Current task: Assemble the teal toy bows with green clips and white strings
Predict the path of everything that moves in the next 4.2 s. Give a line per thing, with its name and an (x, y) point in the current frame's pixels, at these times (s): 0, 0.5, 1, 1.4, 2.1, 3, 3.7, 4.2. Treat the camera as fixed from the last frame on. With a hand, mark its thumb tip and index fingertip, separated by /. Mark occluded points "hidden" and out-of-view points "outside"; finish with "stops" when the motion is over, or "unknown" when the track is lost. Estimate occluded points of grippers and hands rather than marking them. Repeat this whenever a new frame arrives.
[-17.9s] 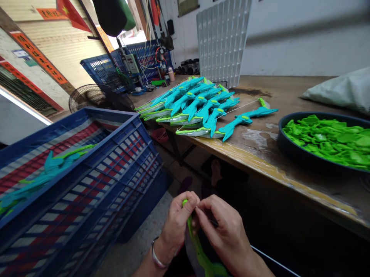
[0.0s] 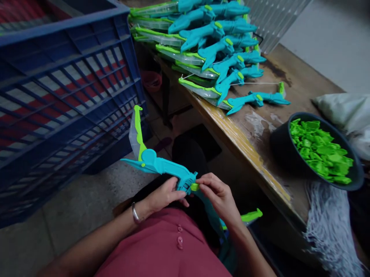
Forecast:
teal toy bow with green tips: (187, 178) (187, 179) (185, 176) (186, 175) (186, 173) (192, 170) (191, 176) (182, 176)
green plastic clip: (195, 187) (193, 183) (192, 185) (191, 184) (190, 182) (191, 178) (190, 185) (182, 182)
left hand: (189, 193)/(190, 184) (189, 194)/(189, 184) (189, 185)/(191, 181) (189, 186)/(191, 179) (189, 184)/(189, 181) (193, 179)/(190, 180) (191, 190)/(190, 180) (185, 188)/(183, 182)
right hand: (200, 184)/(195, 183) (199, 184)/(196, 183) (193, 192)/(190, 182) (193, 190)/(190, 178) (189, 185)/(192, 171) (187, 187)/(188, 168) (195, 180)/(191, 168) (185, 180)/(181, 172)

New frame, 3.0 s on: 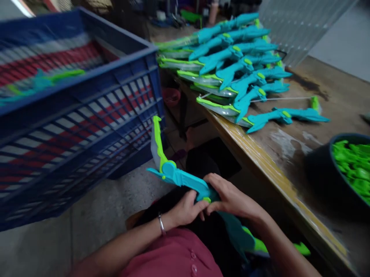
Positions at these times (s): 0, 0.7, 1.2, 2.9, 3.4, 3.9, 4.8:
teal toy bow with green tips: (207, 191) (206, 197) (197, 195) (201, 197) (200, 199) (201, 198) (202, 216)
green plastic clip: (206, 200) (205, 206) (196, 202) (200, 204) (199, 204) (200, 204) (210, 225)
green plastic clip: hidden hidden hidden hidden hidden outside (228, 213)
left hand: (208, 201)/(205, 201) (205, 213)/(204, 201) (199, 210)/(197, 202) (202, 209)/(199, 203) (203, 206)/(202, 204) (204, 207)/(202, 205) (191, 232)/(208, 203)
right hand: (201, 210)/(203, 187) (210, 202)/(206, 188) (199, 201)/(195, 191) unknown

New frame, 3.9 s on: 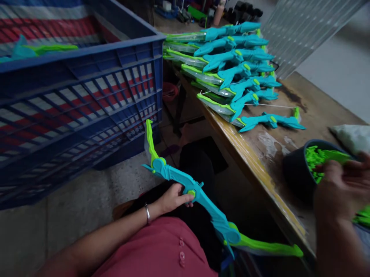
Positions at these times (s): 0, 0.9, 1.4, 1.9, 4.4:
teal toy bow with green tips: (193, 189) (196, 201) (239, 169) (202, 155) (179, 192)
green plastic clip: (191, 194) (202, 209) (254, 168) hidden hidden
green plastic clip: (336, 158) (219, 199) (286, 228) (249, 209) (171, 196)
left hand: (196, 196)/(193, 195) (186, 213)/(201, 191) (240, 181)/(231, 137) (220, 160)/(211, 145) (187, 180)/(182, 177)
right hand: (306, 158)/(340, 153) (227, 198)/(218, 194) (293, 235)/(293, 221) (243, 213)/(251, 205) (340, 252)/(332, 251)

